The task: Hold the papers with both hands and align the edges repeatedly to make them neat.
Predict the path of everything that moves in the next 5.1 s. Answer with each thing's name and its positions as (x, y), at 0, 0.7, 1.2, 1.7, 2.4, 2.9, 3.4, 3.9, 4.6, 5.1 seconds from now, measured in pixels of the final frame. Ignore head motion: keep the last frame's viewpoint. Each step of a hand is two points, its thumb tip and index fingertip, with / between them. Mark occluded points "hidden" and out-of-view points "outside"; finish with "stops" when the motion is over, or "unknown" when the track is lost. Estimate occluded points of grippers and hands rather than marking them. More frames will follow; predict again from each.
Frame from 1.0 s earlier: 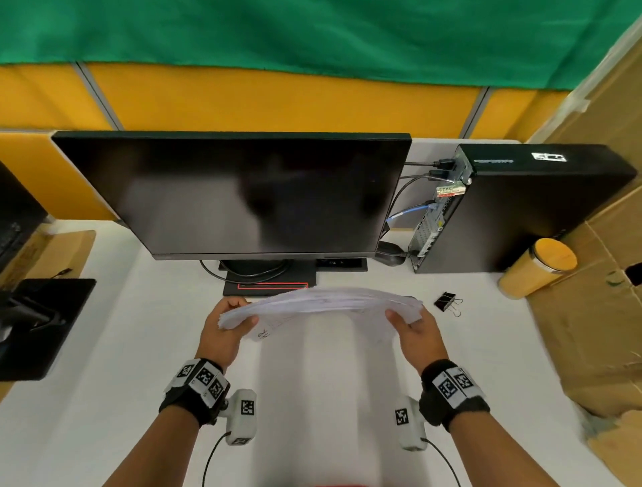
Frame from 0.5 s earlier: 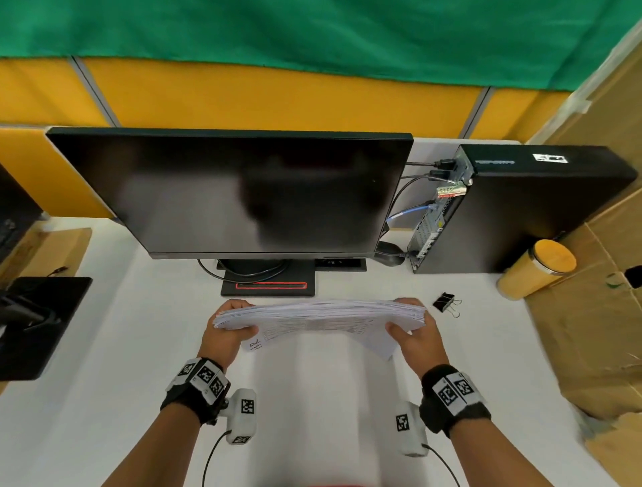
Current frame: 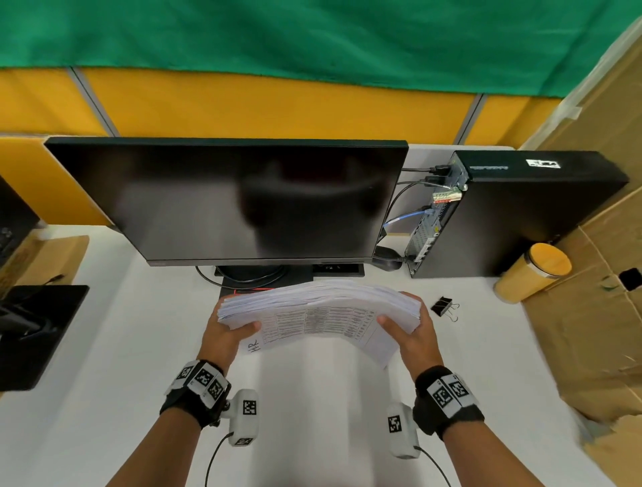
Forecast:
stack of printed white papers: (320, 315) (317, 315) (320, 316) (338, 307) (340, 300) (334, 306) (337, 308) (336, 309) (335, 309) (344, 325)
left hand: (263, 323)/(249, 299) (230, 288)/(242, 287) (240, 312)/(238, 294) (335, 272)/(324, 258) (292, 278)/(281, 252) (289, 279)/(279, 260) (292, 282)/(284, 267) (292, 287)/(285, 268) (295, 288)/(288, 274) (298, 299)/(290, 279)
right hand: (381, 315)/(395, 296) (407, 290)/(399, 289) (391, 318)/(396, 302) (363, 255)/(352, 246) (387, 281)/(404, 252) (377, 289)/(387, 267) (377, 293)/(395, 269) (378, 293)/(391, 274) (378, 297)/(389, 281) (388, 307)/(395, 292)

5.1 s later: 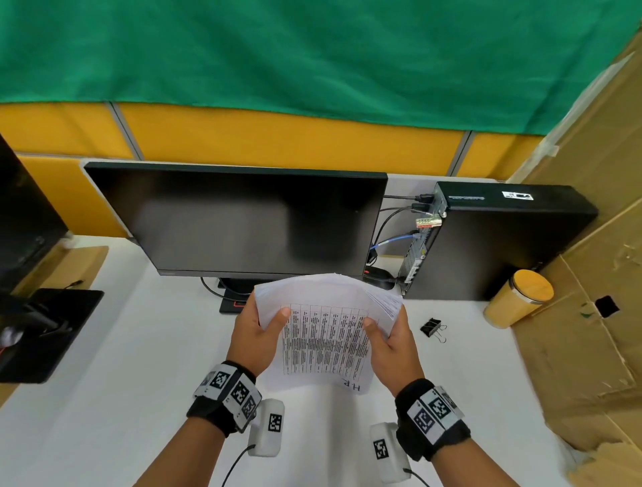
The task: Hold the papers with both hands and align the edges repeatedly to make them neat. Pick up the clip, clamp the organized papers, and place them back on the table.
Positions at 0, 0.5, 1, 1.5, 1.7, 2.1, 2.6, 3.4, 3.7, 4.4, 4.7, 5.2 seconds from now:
black binder clip: (432, 328) (431, 328) (430, 328) (400, 236) (305, 269) (288, 281) (276, 288) (283, 280) (283, 280) (290, 279) (299, 287) (301, 270)
left hand: (286, 309)/(279, 289) (285, 312)/(286, 298) (291, 308)/(284, 295) (292, 304)/(292, 291) (294, 302)/(294, 289) (294, 303)/(295, 288) (296, 304)/(297, 290) (293, 299)/(293, 288) (292, 298)/(293, 289) (295, 300)/(296, 291) (303, 300)/(294, 293) (295, 301)/(297, 284)
right hand: (367, 319)/(373, 306) (415, 325)/(410, 307) (441, 328)/(440, 339) (425, 241)/(429, 223) (315, 284)/(312, 240) (301, 279)/(295, 264) (314, 270)/(294, 273) (285, 275)/(285, 253) (288, 285)/(286, 256) (280, 292)/(290, 280) (293, 314)/(299, 291) (295, 290)/(298, 267)

